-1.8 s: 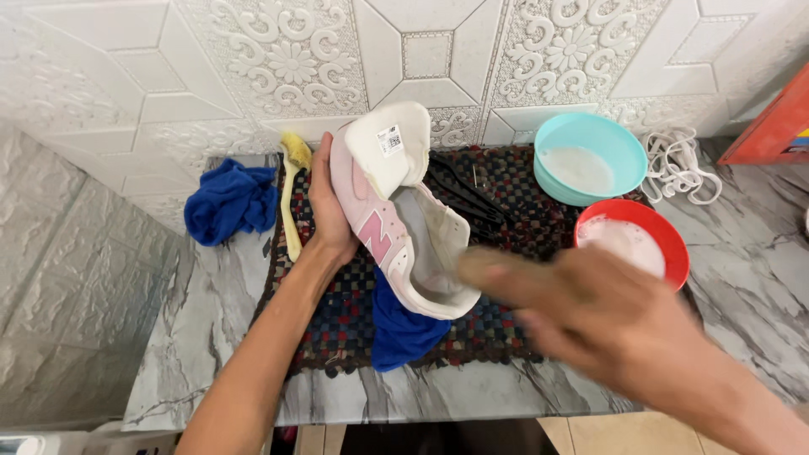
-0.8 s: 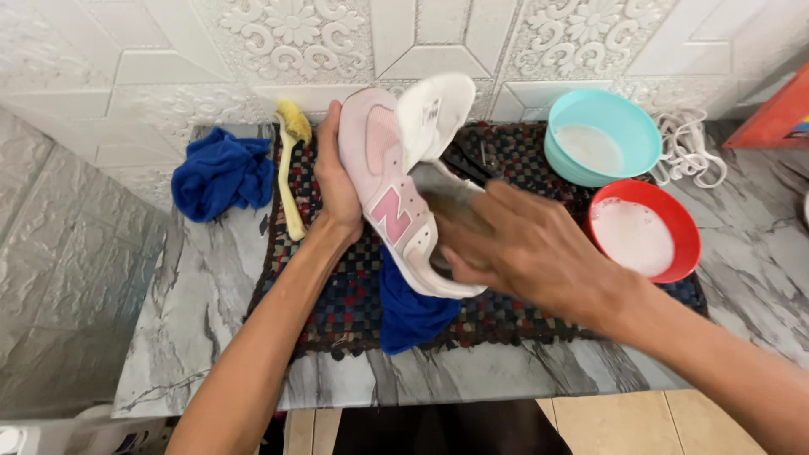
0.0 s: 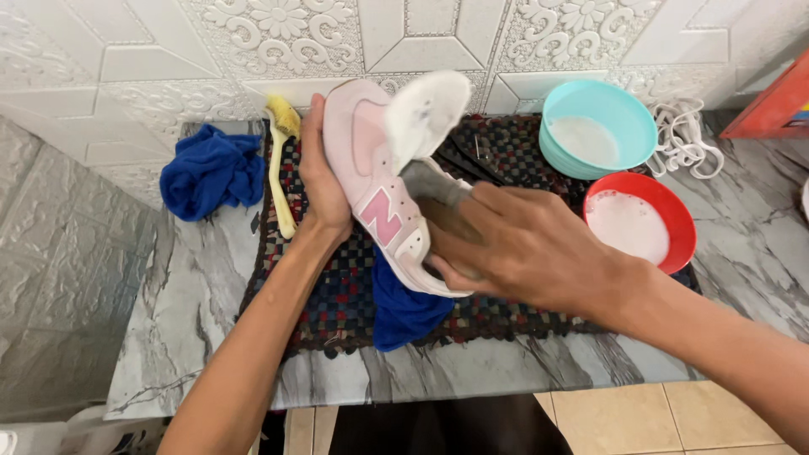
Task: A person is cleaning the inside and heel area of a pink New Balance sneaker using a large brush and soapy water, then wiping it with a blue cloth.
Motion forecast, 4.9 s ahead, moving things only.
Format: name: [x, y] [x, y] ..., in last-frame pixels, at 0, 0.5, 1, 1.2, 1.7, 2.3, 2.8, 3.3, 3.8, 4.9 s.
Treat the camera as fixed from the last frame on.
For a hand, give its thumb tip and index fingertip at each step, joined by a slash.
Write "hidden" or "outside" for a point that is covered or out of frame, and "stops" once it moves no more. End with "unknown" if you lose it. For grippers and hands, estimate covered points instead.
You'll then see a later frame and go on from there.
pink New Balance sneaker: [389, 192] [394, 202] [404, 196] [405, 197] [412, 193] [397, 200] [409, 200] [393, 197] stops
large wooden brush with black bristles: [453, 220] [501, 247] [640, 112] [610, 135] [707, 148] [765, 184] [615, 244] [466, 272] [469, 239] [463, 268]
left hand: [316, 109]/[357, 97] [313, 108]/[373, 96] [327, 103]/[395, 91] [329, 104]/[375, 98] [325, 100]/[395, 100] [311, 100]/[370, 103] [307, 98]/[387, 103] [311, 101]/[374, 96] [310, 100]/[373, 108] [315, 107]/[374, 119]
right hand: [433, 261]/[434, 236] [530, 223]/[484, 229] [645, 116]/[629, 107] [613, 140]/[592, 132] [719, 158]/[695, 137] [795, 213]/[782, 185] [638, 288]/[630, 248] [449, 299]/[447, 271] [442, 270]/[444, 242] [438, 283]/[473, 290]

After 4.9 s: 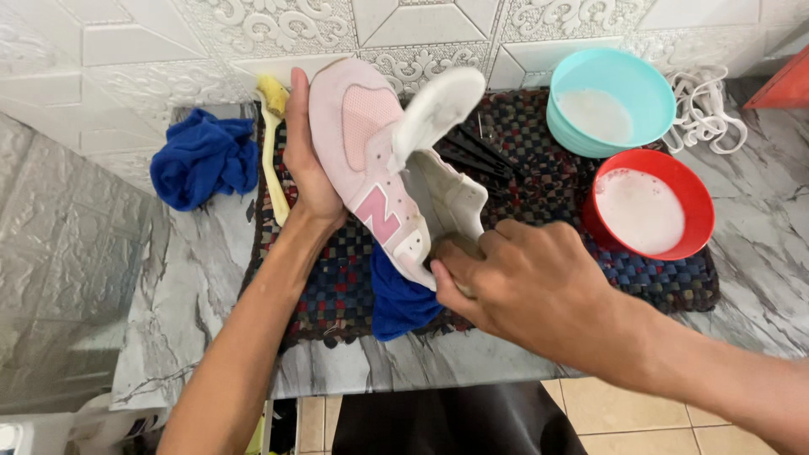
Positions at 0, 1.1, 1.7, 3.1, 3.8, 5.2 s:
pink New Balance sneaker: [387, 177] [380, 192] [370, 182] [237, 137] [367, 177] [375, 175]
large wooden brush with black bristles: [460, 255] [578, 225] [545, 100] hidden hidden hidden
left hand: [295, 84]/[361, 95] [274, 81]/[368, 87] [266, 69]/[335, 72] [83, 58]/[152, 9] [282, 69]/[326, 58] [267, 68]/[349, 66]
right hand: [433, 271]/[470, 277] [631, 193]/[557, 204] [583, 129]/[535, 131] [400, 64]/[397, 67] [459, 127]/[469, 123] [539, 234]/[492, 243]

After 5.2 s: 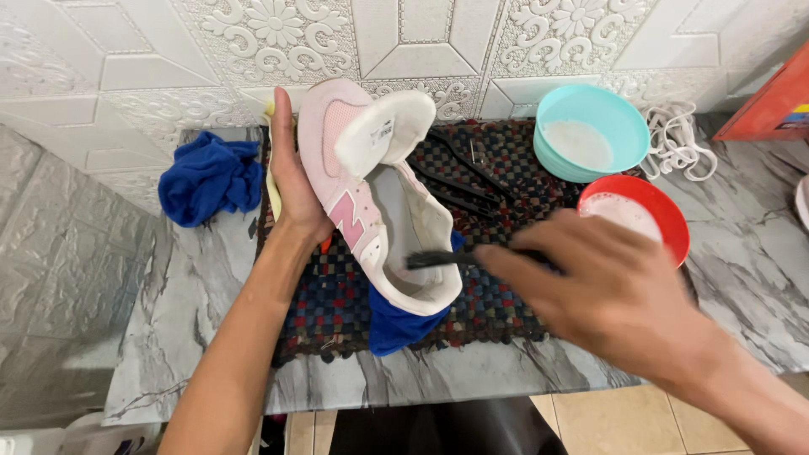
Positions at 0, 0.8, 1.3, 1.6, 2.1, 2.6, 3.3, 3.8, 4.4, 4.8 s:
thin black detail brush: [478, 259] [450, 241] [450, 273] [452, 289] [633, 124] [702, 161] [700, 213] [452, 238] [452, 250] [447, 286]
right hand: [528, 254]/[485, 262] [478, 245]/[451, 242] [455, 289]/[474, 307] [459, 295]/[465, 295] [656, 142]/[647, 129] [717, 177]/[709, 155] [729, 234]/[715, 212] [473, 254]/[454, 247] [465, 264]/[464, 265] [467, 292]/[455, 284]

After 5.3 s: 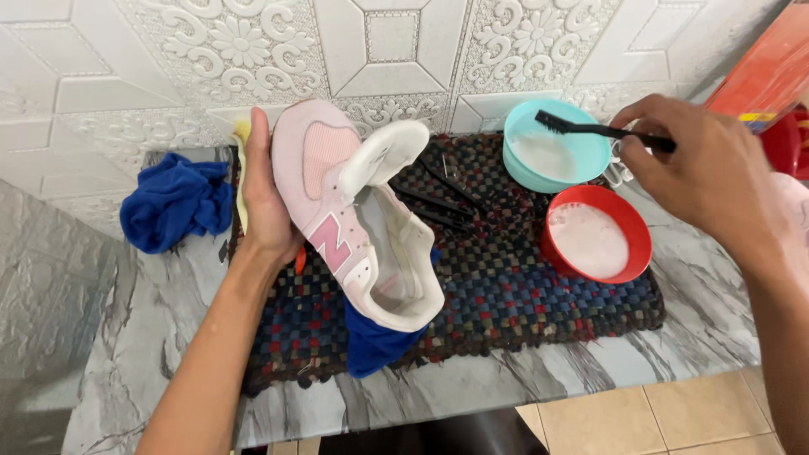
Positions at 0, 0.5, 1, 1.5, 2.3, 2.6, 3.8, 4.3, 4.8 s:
pink New Balance sneaker: [354, 217] [355, 216] [351, 213] [353, 218] [338, 229] [344, 225] [345, 222] stops
thin black detail brush: [604, 131] [603, 137] [639, 243] [638, 224] [409, 297] [421, 312] [626, 241] [452, 289] [430, 305]
left hand: [257, 121]/[332, 117] [250, 120]/[343, 122] [248, 119]/[329, 118] [243, 118]/[334, 123] [231, 124]/[336, 131] [234, 119]/[340, 125] [235, 121]/[322, 118] [241, 122]/[326, 130] [247, 131]/[327, 144]
right hand: [635, 153]/[619, 135] [628, 155]/[612, 139] [659, 262]/[650, 240] [673, 238]/[658, 222] [440, 309]/[422, 309] [434, 330]/[440, 328] [645, 257]/[639, 238] [541, 304]/[455, 284] [486, 330]/[429, 308]

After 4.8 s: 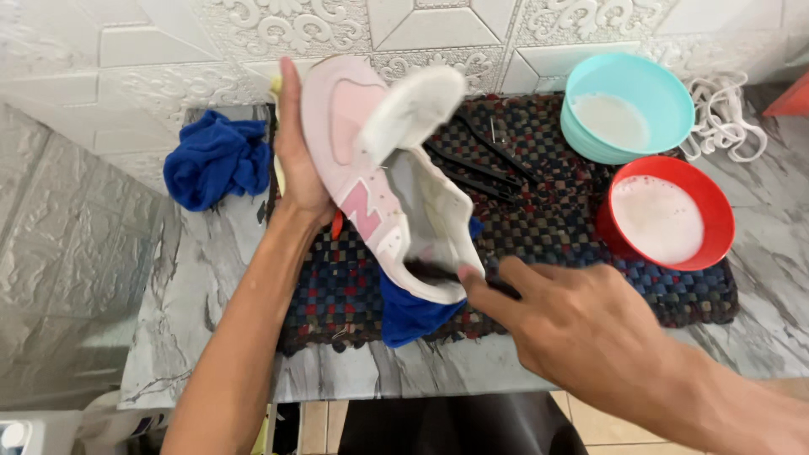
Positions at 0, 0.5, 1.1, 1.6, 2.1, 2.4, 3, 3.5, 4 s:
thin black detail brush: [470, 278] [460, 242] [460, 272] [669, 137] [666, 114] [755, 159] [635, 233] [456, 233] [439, 193]
left hand: [282, 78]/[367, 96] [285, 68]/[360, 86] [291, 82]/[343, 71] [286, 68]/[372, 70] [290, 64]/[369, 72] [294, 65]/[371, 75] [281, 65]/[373, 78] [285, 66]/[366, 83] [296, 74]/[373, 84]
right hand: [531, 309]/[470, 281] [491, 269]/[473, 252] [511, 305]/[487, 286] [692, 158]/[678, 140] [693, 119]/[675, 114] [778, 160]/[783, 162] [671, 266]/[652, 234] [487, 273]/[438, 220] [458, 222]/[440, 191]

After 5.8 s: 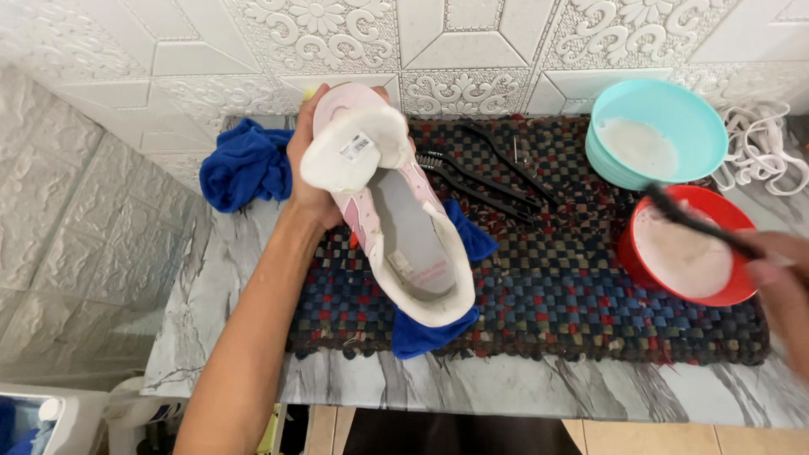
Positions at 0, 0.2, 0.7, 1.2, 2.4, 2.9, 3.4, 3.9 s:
pink New Balance sneaker: [388, 206] [394, 206] [390, 193] [406, 198] [400, 204] [398, 207] [406, 200] [408, 204]
thin black detail brush: hidden [477, 291] [425, 232] [464, 289] [481, 316] [482, 278] [487, 305] [480, 295]
left hand: [325, 92]/[386, 111] [327, 95]/[386, 105] [322, 100]/[365, 103] [326, 106]/[350, 89] [326, 94]/[401, 113] [329, 93]/[408, 114] [327, 94]/[398, 101] [328, 95]/[400, 106]

